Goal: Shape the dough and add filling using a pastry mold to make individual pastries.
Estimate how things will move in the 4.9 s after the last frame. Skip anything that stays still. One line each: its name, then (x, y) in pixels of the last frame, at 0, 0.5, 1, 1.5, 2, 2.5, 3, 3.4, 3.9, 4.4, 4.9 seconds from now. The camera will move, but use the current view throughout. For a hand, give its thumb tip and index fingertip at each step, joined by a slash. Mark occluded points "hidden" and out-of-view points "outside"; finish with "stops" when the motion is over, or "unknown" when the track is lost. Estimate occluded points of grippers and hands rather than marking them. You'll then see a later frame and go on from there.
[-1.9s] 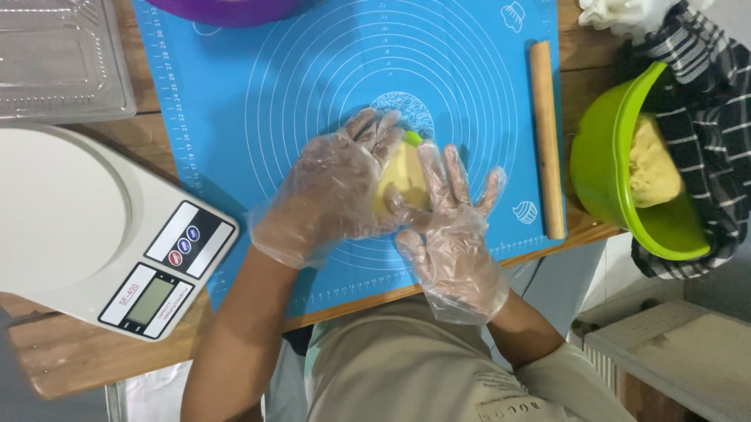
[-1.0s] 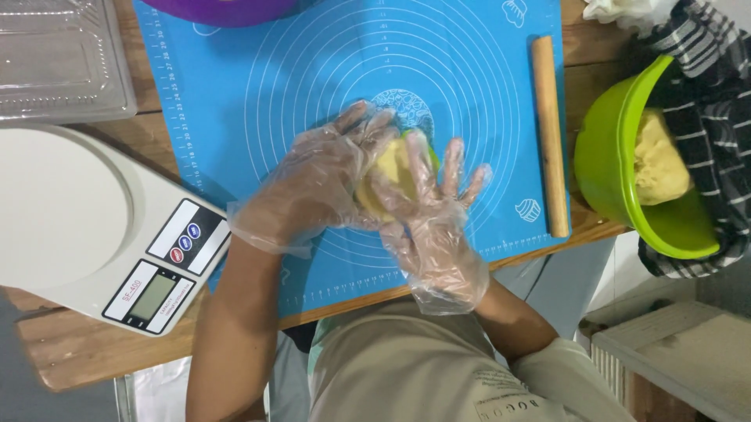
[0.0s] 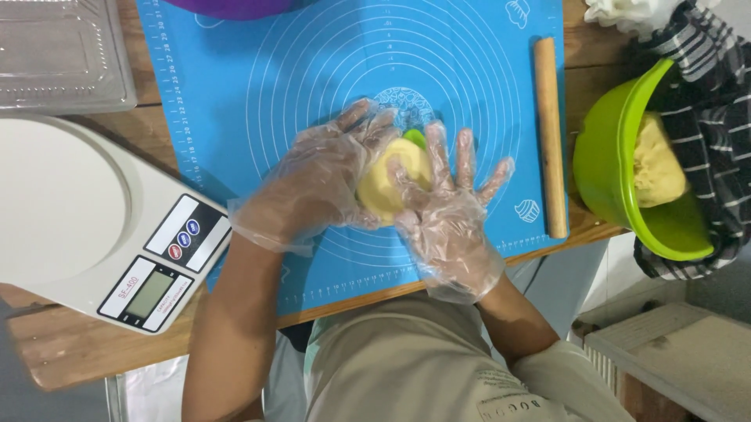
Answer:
left hand: (393, 212)/(401, 143) (390, 205)/(405, 133) (397, 220)/(406, 129) (397, 213)/(402, 130) (392, 225)/(399, 128) (398, 230)/(399, 121) (401, 227)/(400, 124) (396, 232)/(400, 125) (394, 231)/(406, 126) (398, 229)/(403, 125) (399, 235)/(403, 124)
right hand: (393, 211)/(390, 158) (395, 221)/(386, 167) (365, 217)/(372, 163) (383, 214)/(386, 157) (404, 213)/(398, 155) (399, 211)/(406, 163) (399, 219)/(407, 171) (396, 238)/(393, 186) (402, 213)/(395, 157) (404, 220)/(408, 164) (399, 235)/(394, 190)

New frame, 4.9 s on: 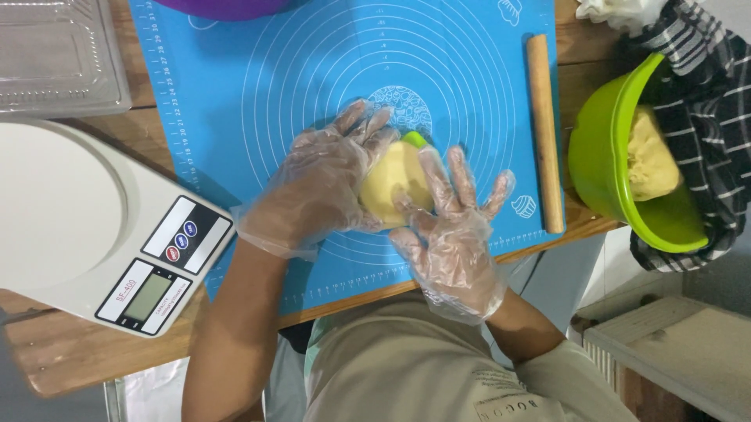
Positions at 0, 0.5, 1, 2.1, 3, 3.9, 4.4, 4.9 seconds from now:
round piece of yellow dough: (395, 184) (397, 183) (397, 183) (396, 182) (390, 185) (396, 168) (405, 178) (403, 176)
left hand: (396, 235)/(397, 125) (392, 218)/(397, 128) (393, 207)/(400, 131) (391, 213)/(396, 128) (382, 234)/(388, 124) (392, 197)/(389, 113) (391, 212)/(376, 146) (383, 207)/(368, 166)
right hand: (395, 235)/(389, 190) (380, 240)/(381, 190) (372, 228)/(383, 173) (368, 240)/(367, 185) (398, 245)/(394, 188) (393, 240)/(393, 176) (413, 229)/(403, 171) (402, 228)/(411, 167)

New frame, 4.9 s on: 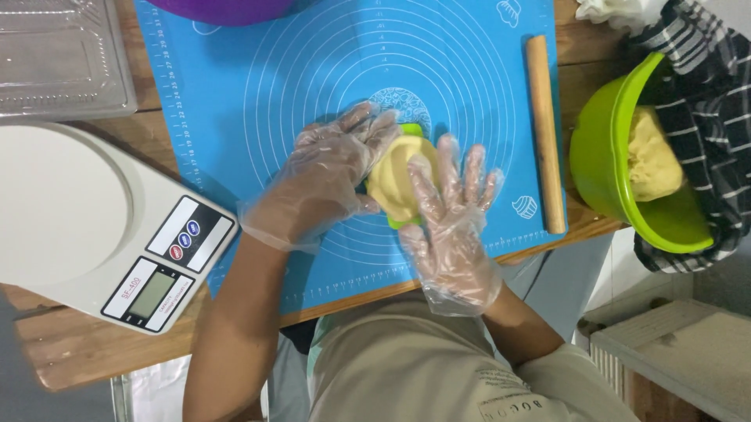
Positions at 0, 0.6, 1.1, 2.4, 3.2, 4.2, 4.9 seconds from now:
round piece of yellow dough: (404, 177) (404, 175) (400, 177) (387, 181) (383, 188) (396, 176) (399, 179)
green plastic pastry mold: (404, 177) (404, 177) (401, 177) (391, 181) (385, 187) (397, 180) (401, 182)
left hand: (384, 209)/(370, 168) (413, 223)/(414, 122) (409, 214)/(408, 116) (389, 212)/(411, 135) (361, 213)/(383, 124) (393, 197)/(403, 118) (390, 198)/(402, 127)
right hand: (402, 229)/(411, 168) (397, 223)/(386, 180) (397, 240)/(386, 191) (407, 231)/(384, 192) (399, 249)/(375, 204) (393, 242)/(385, 196) (385, 212)/(384, 211)

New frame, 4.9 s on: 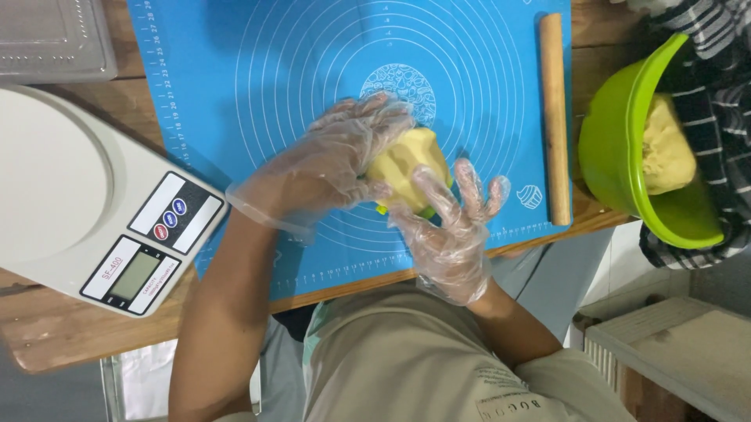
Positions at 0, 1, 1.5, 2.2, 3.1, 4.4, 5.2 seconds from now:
round piece of yellow dough: (406, 170) (410, 171) (414, 173) (420, 176) (409, 170) stops
left hand: (395, 189)/(410, 116) (394, 207)/(409, 109) (414, 204)/(414, 107) (425, 233)/(427, 107) (423, 216)/(420, 102) (415, 222)/(421, 115) (410, 220)/(419, 117)
right hand: (390, 204)/(390, 204) (392, 189)/(390, 201) (389, 206)/(389, 218) (476, 199)/(471, 209) (412, 218)/(410, 155) (399, 195)/(409, 148) (420, 205)/(425, 152)

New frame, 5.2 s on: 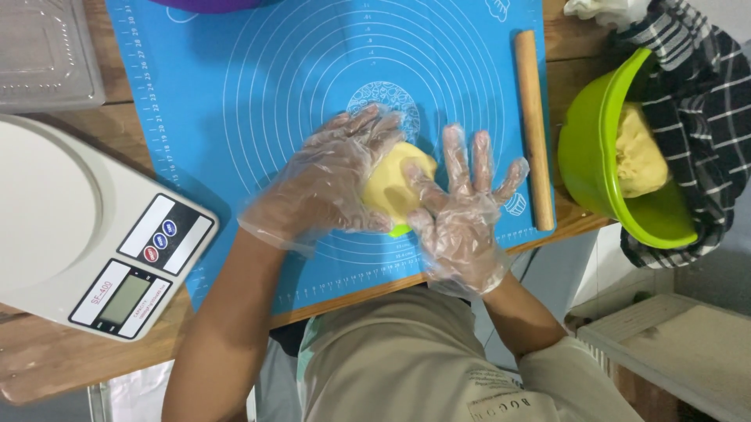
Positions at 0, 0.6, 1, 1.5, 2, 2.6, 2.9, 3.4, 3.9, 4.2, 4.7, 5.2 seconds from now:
round piece of yellow dough: (397, 182) (394, 183) (395, 181) (392, 180) (396, 179) (387, 178) (381, 177) (381, 179) (384, 174) (381, 177) (379, 177) (377, 182)
green plastic pastry mold: (395, 188) (393, 188) (395, 186) (392, 183) (395, 183) (386, 180) (381, 177) stops
left hand: (398, 226)/(402, 127) (400, 230)/(400, 125) (393, 204)/(401, 133) (388, 200)/(399, 133) (399, 212)/(403, 125) (384, 197)/(395, 122) (370, 212)/(379, 109) (384, 203)/(391, 121) (375, 198)/(388, 130) (368, 187)/(384, 125) (370, 184)/(383, 122) (368, 214)/(397, 131)
right hand: (407, 211)/(409, 161) (408, 219)/(393, 181) (390, 210)/(388, 157) (377, 220)/(375, 165) (387, 217)/(385, 157) (387, 235)/(367, 188) (386, 242)/(364, 192) (383, 233)/(361, 187) (373, 226)/(364, 172) (377, 234)/(365, 181) (373, 229)/(356, 181) (378, 237)/(358, 193)

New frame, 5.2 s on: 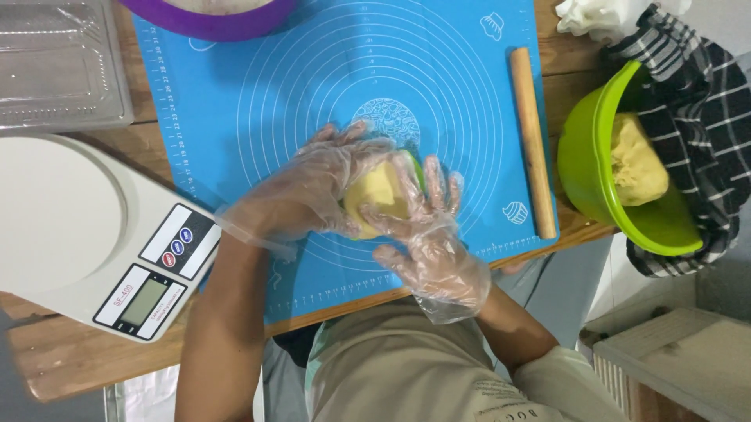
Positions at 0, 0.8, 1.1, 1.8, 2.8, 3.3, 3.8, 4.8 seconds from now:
round piece of yellow dough: (379, 197) (385, 193) (386, 187) (392, 198) (389, 198) (395, 197) (404, 195) (265, 234)
green plastic pastry mold: (381, 193) (386, 191) (387, 188) (390, 198) (388, 198) (394, 198) (405, 198) (271, 236)
left hand: (372, 227)/(399, 149) (400, 234)/(408, 139) (401, 230)/(395, 132) (393, 251)/(399, 159) (376, 250)/(400, 156) (389, 240)/(406, 149) (400, 239)/(394, 165) (290, 280)/(230, 190)
right hand: (380, 248)/(361, 207) (387, 243)/(369, 201) (387, 239)/(365, 208) (406, 233)/(394, 179) (400, 223)/(387, 180) (401, 227)/(383, 182) (411, 220)/(392, 181) (408, 274)/(339, 206)

